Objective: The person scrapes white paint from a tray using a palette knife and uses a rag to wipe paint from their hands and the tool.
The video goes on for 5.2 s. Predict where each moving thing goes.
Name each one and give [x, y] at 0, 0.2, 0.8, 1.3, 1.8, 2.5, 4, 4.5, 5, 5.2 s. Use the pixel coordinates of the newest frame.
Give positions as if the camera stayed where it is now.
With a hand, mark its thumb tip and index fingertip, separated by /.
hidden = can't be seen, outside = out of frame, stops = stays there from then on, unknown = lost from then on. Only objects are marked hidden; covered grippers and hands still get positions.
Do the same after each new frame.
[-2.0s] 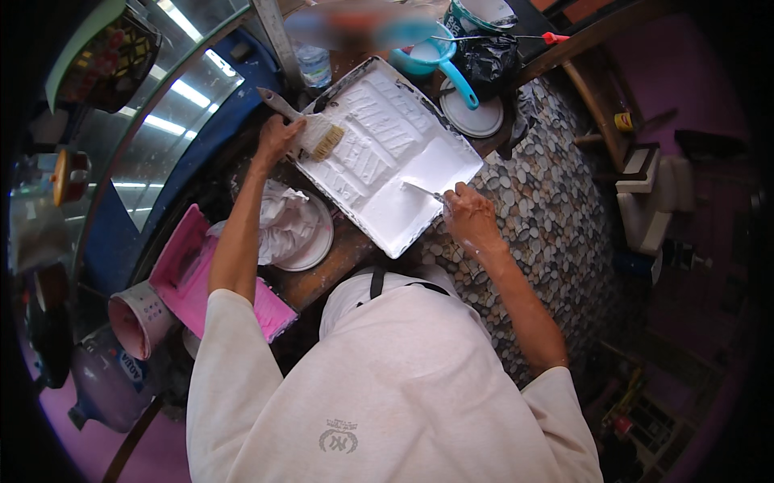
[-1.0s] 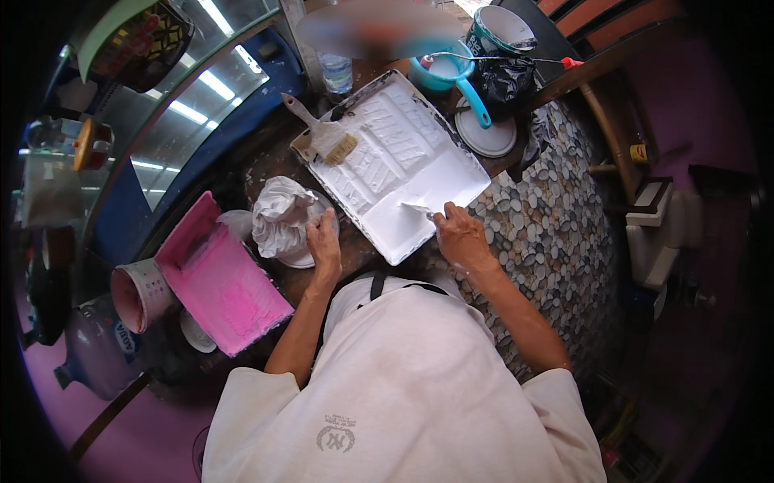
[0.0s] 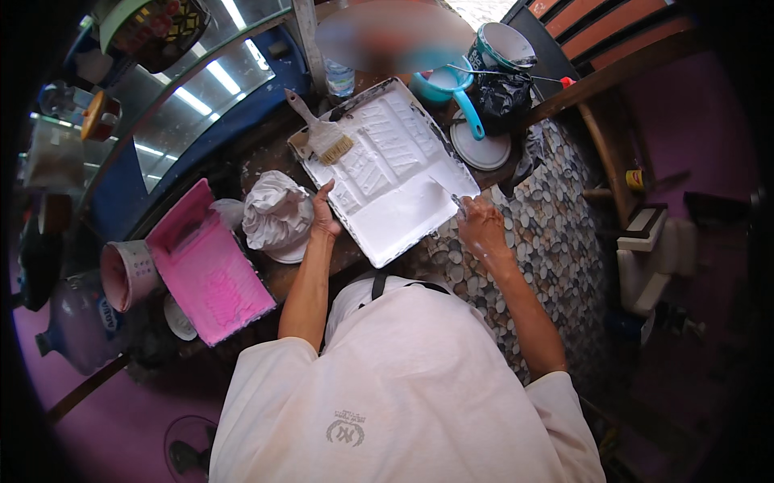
palette knife: [447, 194] [428, 212] [453, 190] [438, 193] [404, 221] [405, 225] [434, 217] [426, 220] [412, 229] [402, 230]
right hand: [461, 213]/[462, 208] [450, 224]/[451, 220] [461, 209]/[463, 205] [451, 216]/[453, 211] [430, 248]/[427, 243] [422, 237]/[425, 231] [455, 234]/[458, 224] [444, 233]/[448, 228] [430, 238]/[434, 234] [420, 243]/[423, 238]

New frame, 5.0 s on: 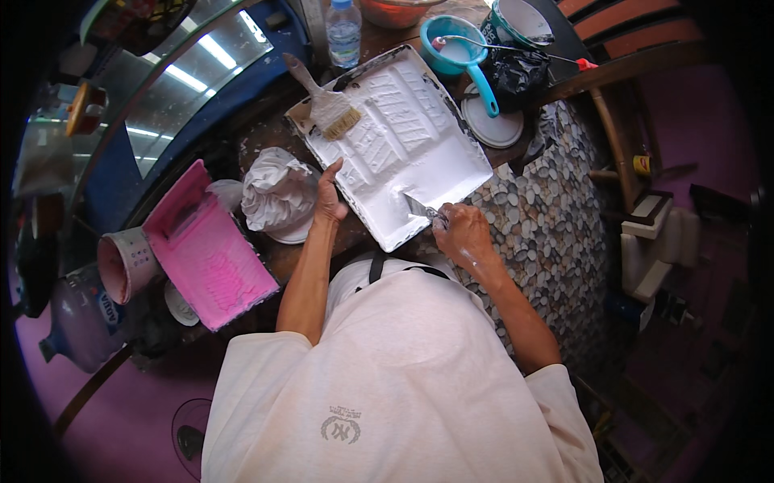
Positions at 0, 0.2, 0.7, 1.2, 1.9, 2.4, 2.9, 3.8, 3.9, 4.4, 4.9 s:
palette knife: [423, 210] [413, 211] [437, 197] [433, 202] [454, 190] [454, 186] [429, 204] [455, 183] [449, 182] [437, 199] [468, 172]
right hand: [442, 220]/[446, 216] [432, 225]/[436, 219] [451, 210]/[456, 205] [449, 217]/[454, 206] [475, 199]/[477, 188] [472, 206]/[471, 202] [449, 219]/[450, 214] [470, 206]/[474, 194] [466, 208]/[466, 200] [462, 215]/[460, 212] [480, 192]/[484, 187]

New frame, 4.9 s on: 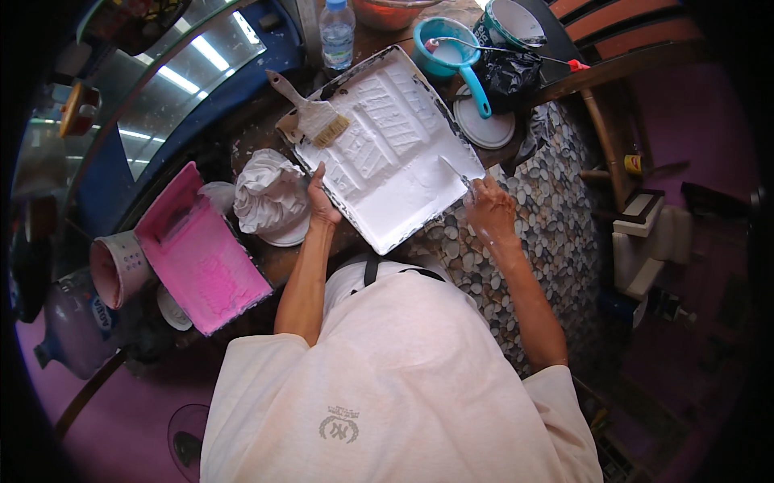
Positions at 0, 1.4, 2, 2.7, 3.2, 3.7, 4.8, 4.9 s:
palette knife: [458, 175] [400, 221] [409, 211] [451, 180] [445, 178] [441, 178] [433, 197] [418, 207]
right hand: [471, 195]/[475, 190] [417, 243]/[420, 238] [426, 225]/[429, 216] [465, 205]/[469, 199] [456, 205]/[460, 205] [459, 200]/[461, 199] [445, 217]/[449, 214] [434, 226]/[438, 223]

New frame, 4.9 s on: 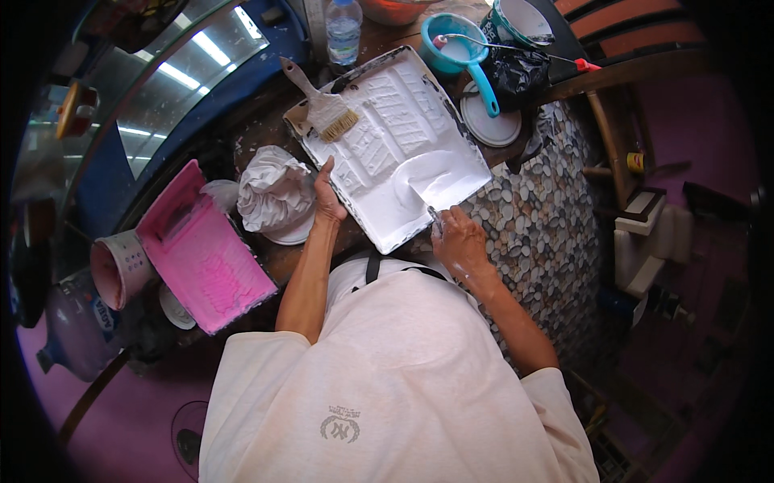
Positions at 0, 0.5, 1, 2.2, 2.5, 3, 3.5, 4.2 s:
palette knife: [426, 206] [411, 213] [421, 205] [428, 203] [417, 207] [434, 205] [444, 197] [464, 175]
right hand: [441, 226]/[445, 223] [432, 225]/[435, 219] [434, 216]/[439, 210] [447, 225]/[449, 221] [440, 226]/[443, 226] [454, 215]/[458, 207] [462, 216]/[468, 212] [478, 194]/[480, 194]

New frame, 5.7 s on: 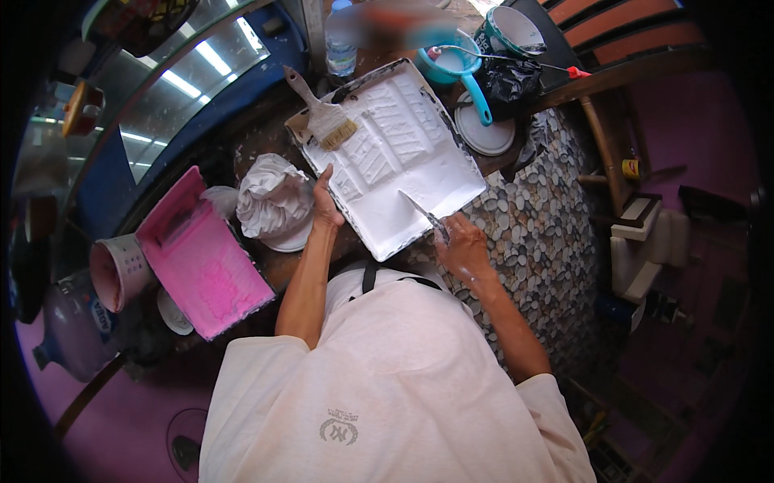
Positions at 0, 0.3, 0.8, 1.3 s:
palette knife: [426, 214] [434, 208] [441, 212] [442, 215]
right hand: [442, 231]/[445, 225] [451, 230]/[454, 221] [456, 238]/[461, 228] [458, 241]/[465, 233]

